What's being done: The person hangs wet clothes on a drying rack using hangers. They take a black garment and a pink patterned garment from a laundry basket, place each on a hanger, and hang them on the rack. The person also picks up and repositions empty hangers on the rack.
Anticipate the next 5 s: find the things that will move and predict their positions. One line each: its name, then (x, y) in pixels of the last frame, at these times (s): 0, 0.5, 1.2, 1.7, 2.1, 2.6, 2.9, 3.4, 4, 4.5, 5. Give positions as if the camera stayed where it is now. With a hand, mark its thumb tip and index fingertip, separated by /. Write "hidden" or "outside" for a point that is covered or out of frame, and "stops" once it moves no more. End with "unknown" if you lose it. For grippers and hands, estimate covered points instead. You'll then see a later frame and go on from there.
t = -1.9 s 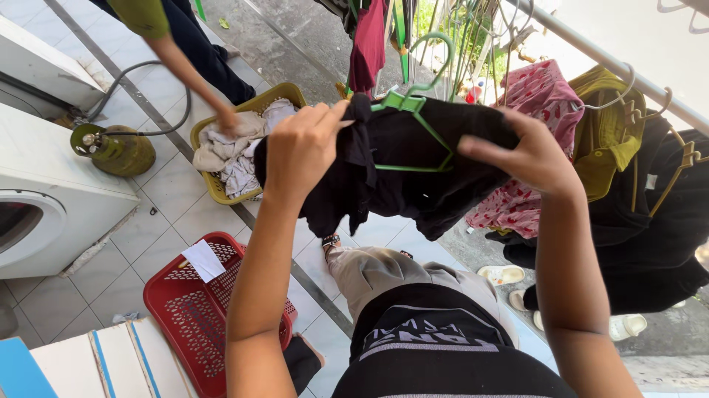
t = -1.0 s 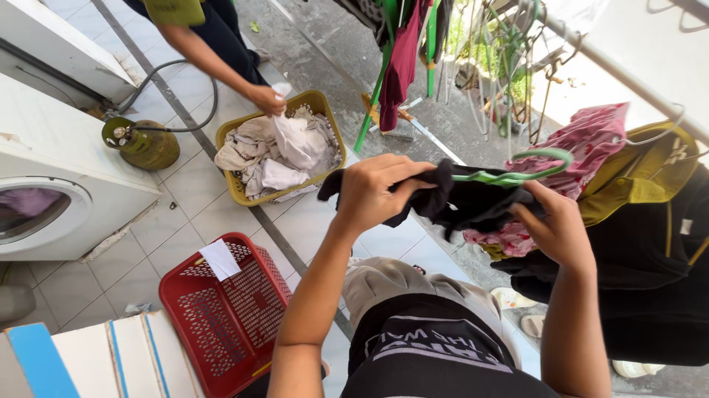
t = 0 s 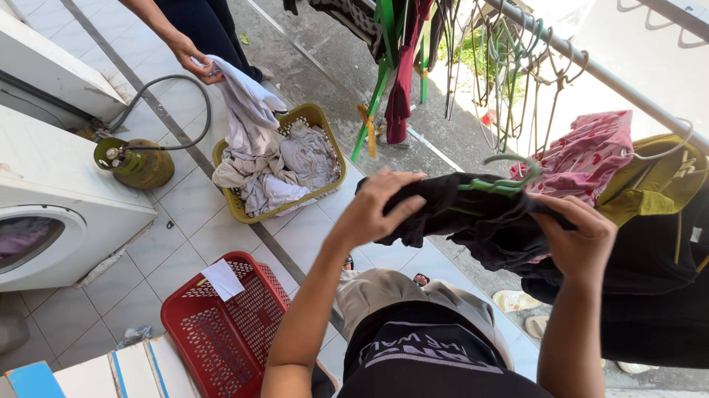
black collared shirt: (476, 216) (436, 210) (375, 199) (381, 211) (382, 212) (387, 206) (381, 199) (360, 186) (389, 202) (469, 255) (568, 270)
green plastic hanger: (491, 188) (449, 188) (401, 177) (392, 187) (408, 187) (412, 186) (416, 177) (411, 157) (441, 193) (526, 264) (618, 278)
left hand: (413, 199)/(418, 176) (405, 194)/(417, 171) (353, 194)/(360, 163) (373, 192)/(373, 176) (368, 201)/(362, 161) (335, 193)/(330, 173) (311, 176)/(306, 167) (289, 157)/(287, 150) (335, 149)/(337, 151) (437, 179)/(445, 179) (512, 219)/(519, 188)
right hand: (533, 210)/(539, 194) (485, 201)/(486, 185) (414, 189)/(417, 173) (407, 197)/(412, 180) (420, 197)/(425, 183) (423, 195)/(428, 182) (424, 186)/(432, 176) (412, 167)/(421, 158) (440, 203)/(452, 196) (528, 274)/(545, 277) (626, 283)/(644, 294)

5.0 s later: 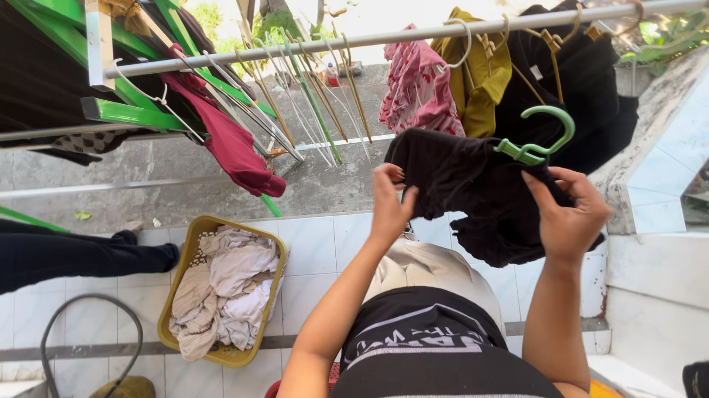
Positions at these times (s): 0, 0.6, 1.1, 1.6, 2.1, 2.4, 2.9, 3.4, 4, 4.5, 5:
black collared shirt: (487, 193) (431, 117) (413, 119) (414, 127) (410, 142) (409, 146) (410, 140) (407, 139) (404, 135) stops
green plastic hanger: (518, 155) (433, 57) (408, 78) stops
left hand: (418, 186)/(398, 160) (406, 132)/(400, 124) (393, 149)/(383, 147) (373, 164)/(371, 164) (378, 181)/(374, 176) (386, 201)/(378, 178) (382, 198)/(379, 187) (380, 198)/(385, 183) (383, 193)/(376, 184) (379, 189)/(364, 193) (375, 184)/(364, 186)
right hand: (528, 173)/(544, 170) (447, 79)/(456, 74) (419, 114)/(439, 110) (418, 131)/(427, 126) (414, 185)/(425, 177) (413, 193)/(422, 186) (407, 199)/(410, 192) (395, 201)/(395, 195) (394, 191)/(401, 187) (390, 192)/(394, 182) (381, 193)/(386, 182)

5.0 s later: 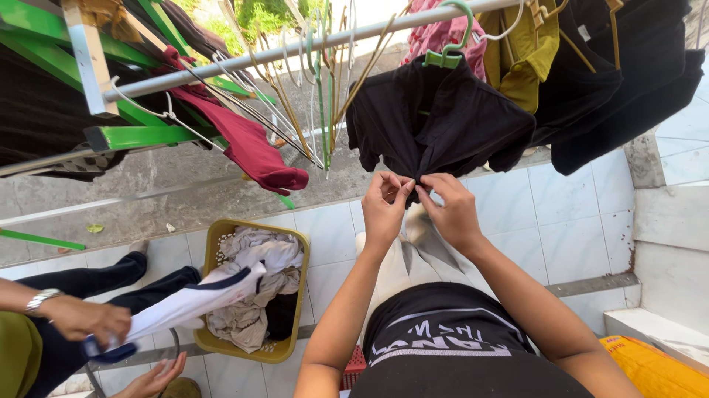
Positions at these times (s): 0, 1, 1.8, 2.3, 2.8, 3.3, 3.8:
left hand: (411, 182)/(399, 185) (431, 177)/(429, 169) (429, 177)/(429, 167) (423, 179)/(426, 168) (432, 183)/(420, 164) (422, 177)/(411, 170) (421, 171)/(413, 163)
right hand: (418, 191)/(423, 179) (431, 183)/(445, 167) (439, 177)/(449, 156) (438, 176)/(450, 165) (433, 174)/(443, 169) (434, 170)/(442, 165) (438, 165)/(443, 162)

